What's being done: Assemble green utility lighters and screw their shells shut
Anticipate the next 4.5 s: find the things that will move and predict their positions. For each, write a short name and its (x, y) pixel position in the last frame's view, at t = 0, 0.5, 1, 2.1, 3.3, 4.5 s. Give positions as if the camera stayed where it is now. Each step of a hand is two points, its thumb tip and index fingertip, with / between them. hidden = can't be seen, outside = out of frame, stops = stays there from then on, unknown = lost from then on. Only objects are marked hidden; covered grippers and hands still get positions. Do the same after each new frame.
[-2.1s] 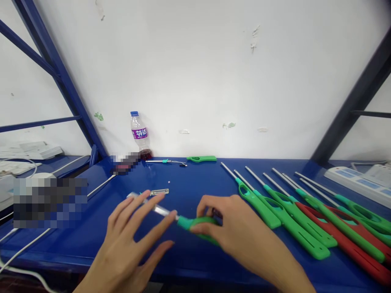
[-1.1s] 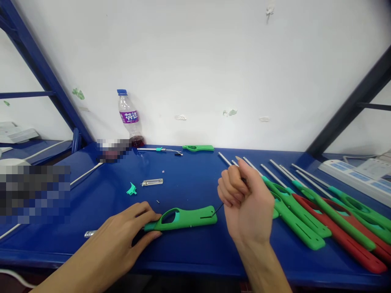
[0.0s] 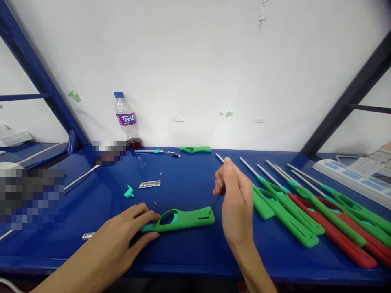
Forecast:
small screwdriver with red-purple handle: (219, 197) (222, 197) (223, 195) (226, 190) (214, 192) (216, 189)
right hand: (228, 159)/(224, 187) (235, 154)/(233, 187) (228, 155)/(232, 188) (232, 156)/(223, 177) (209, 169)/(212, 170) (219, 159)/(211, 174)

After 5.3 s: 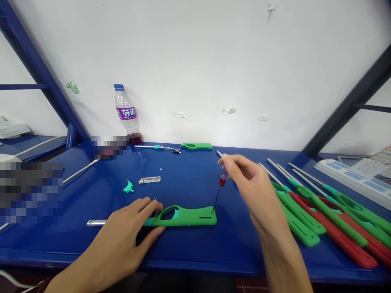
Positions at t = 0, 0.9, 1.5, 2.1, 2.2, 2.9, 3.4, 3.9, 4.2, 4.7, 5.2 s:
small screwdriver with red-purple handle: (221, 184) (226, 188) (216, 193) (222, 185) (222, 184) (220, 182) stops
right hand: (223, 156)/(216, 164) (222, 155)/(223, 181) (212, 173)/(213, 177) (226, 156)/(218, 168) (230, 154)/(218, 163) (224, 157)/(217, 160) (222, 158)/(218, 158) (222, 160)/(219, 160) (223, 158)/(218, 160) (221, 158)/(217, 159) (218, 163)/(218, 160)

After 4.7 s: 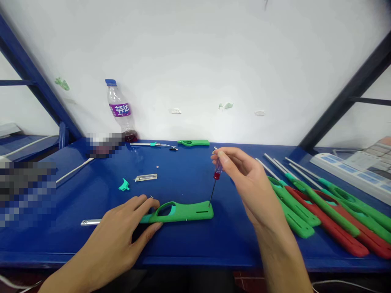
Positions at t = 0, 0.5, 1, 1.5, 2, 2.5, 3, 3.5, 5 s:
small screwdriver with red-purple handle: (217, 177) (217, 176) (216, 179) (215, 178) (218, 187) (221, 193) (222, 198) (223, 195) (200, 186)
left hand: (159, 221)/(160, 210) (159, 219)/(160, 209) (160, 220)/(161, 208) (159, 220)/(160, 208) (160, 220)/(161, 209) (160, 219)/(161, 208) (160, 221)/(160, 209) (162, 221)/(165, 208) (161, 224)/(166, 200)
right hand: (217, 153)/(213, 153) (213, 158)/(214, 155) (208, 166)/(217, 162) (209, 163)/(208, 161) (212, 185)/(204, 190) (213, 193)/(213, 206) (214, 201)/(211, 208) (214, 200)/(211, 206) (183, 185)/(183, 192)

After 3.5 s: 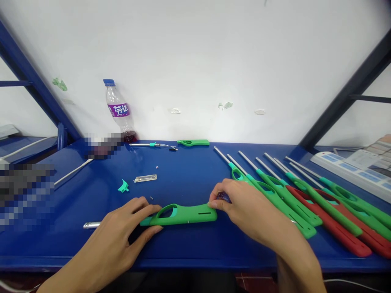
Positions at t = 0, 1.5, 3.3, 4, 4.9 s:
green utility lighter: (170, 215) (173, 217) (170, 217) (175, 223) (174, 219)
small screwdriver with red-purple handle: (224, 196) (200, 187) (204, 207) (214, 219) (194, 211)
left hand: (162, 222)/(165, 209) (161, 225)/(166, 202) (153, 217)/(155, 214) (155, 230)/(165, 219) (162, 218)/(166, 228)
right hand: (215, 200)/(212, 207) (183, 186)/(183, 194) (183, 235)/(190, 219) (197, 241)/(203, 239) (172, 243)/(181, 220)

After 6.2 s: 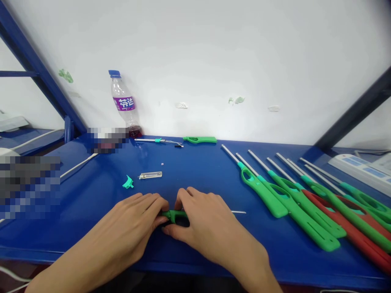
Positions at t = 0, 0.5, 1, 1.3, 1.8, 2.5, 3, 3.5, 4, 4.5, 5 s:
green utility lighter: (174, 216) (172, 216) (172, 214) (170, 213) (176, 218) (176, 222) (176, 221) (178, 224) (177, 225) (174, 228) (173, 228)
small screwdriver with red-purple handle: (233, 212) (230, 209) (234, 214) (231, 208) (208, 190) (223, 182) (219, 193) (215, 206) (215, 204) stops
green lighter shell half: hidden hidden hidden hidden (189, 193) (213, 188) (203, 184) stops
teal plastic trigger: hidden hidden hidden hidden (184, 218) (184, 218) (176, 207) (172, 200) (168, 193) stops
clear lighter fuel tank: hidden hidden hidden hidden hidden (210, 213) (206, 213) (197, 208) (198, 206) stops
left hand: (158, 215)/(164, 222) (160, 213)/(163, 218) (157, 210)/(162, 215) (159, 213)/(163, 217) (160, 210)/(163, 214) (169, 215)/(174, 216) (164, 200)/(167, 206) (177, 207)/(190, 203) (169, 210)/(194, 203) (167, 209)/(197, 198) (163, 206)/(195, 193)
right hand: (166, 226)/(178, 214) (167, 224)/(175, 217) (162, 238)/(172, 214) (173, 217)/(174, 217) (176, 196)/(176, 189) (204, 184)/(201, 185) (208, 215)/(206, 217) (201, 211)/(199, 213) (200, 207)/(195, 213) (203, 203)/(195, 213) (207, 200)/(191, 204)

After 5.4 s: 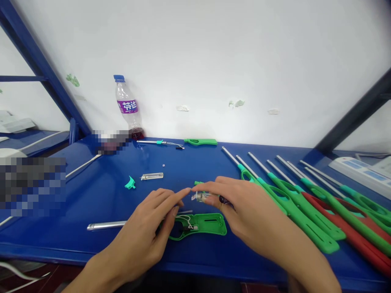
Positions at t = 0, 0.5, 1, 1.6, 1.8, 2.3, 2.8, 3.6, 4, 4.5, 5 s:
small screwdriver with red-purple handle: (224, 199) (211, 209) (212, 212) (217, 212) (217, 209) (221, 207) (219, 210) (220, 213) (224, 215) (227, 218) (224, 216)
clear lighter fuel tank: (203, 197) (193, 209) (193, 211) (195, 213) (195, 210) (196, 206) (194, 210) (194, 213) (196, 216) stops
left hand: (174, 208)/(195, 191) (176, 206)/(183, 212) (174, 206)/(183, 216) (180, 208)/(185, 214) (179, 208)/(186, 211) (174, 207)/(181, 208) (176, 207)/(185, 211) (176, 206)/(184, 213) (179, 211)/(181, 219) (178, 213)/(179, 226) (181, 214)/(178, 228)
right hand: (209, 196)/(191, 192) (197, 205)/(185, 217) (198, 207)/(184, 220) (199, 207)/(180, 222) (195, 208)/(178, 217) (197, 206)/(183, 213) (197, 209)/(177, 212) (197, 210)/(177, 218) (202, 215)/(177, 218) (202, 221)/(177, 222) (193, 220)/(182, 225)

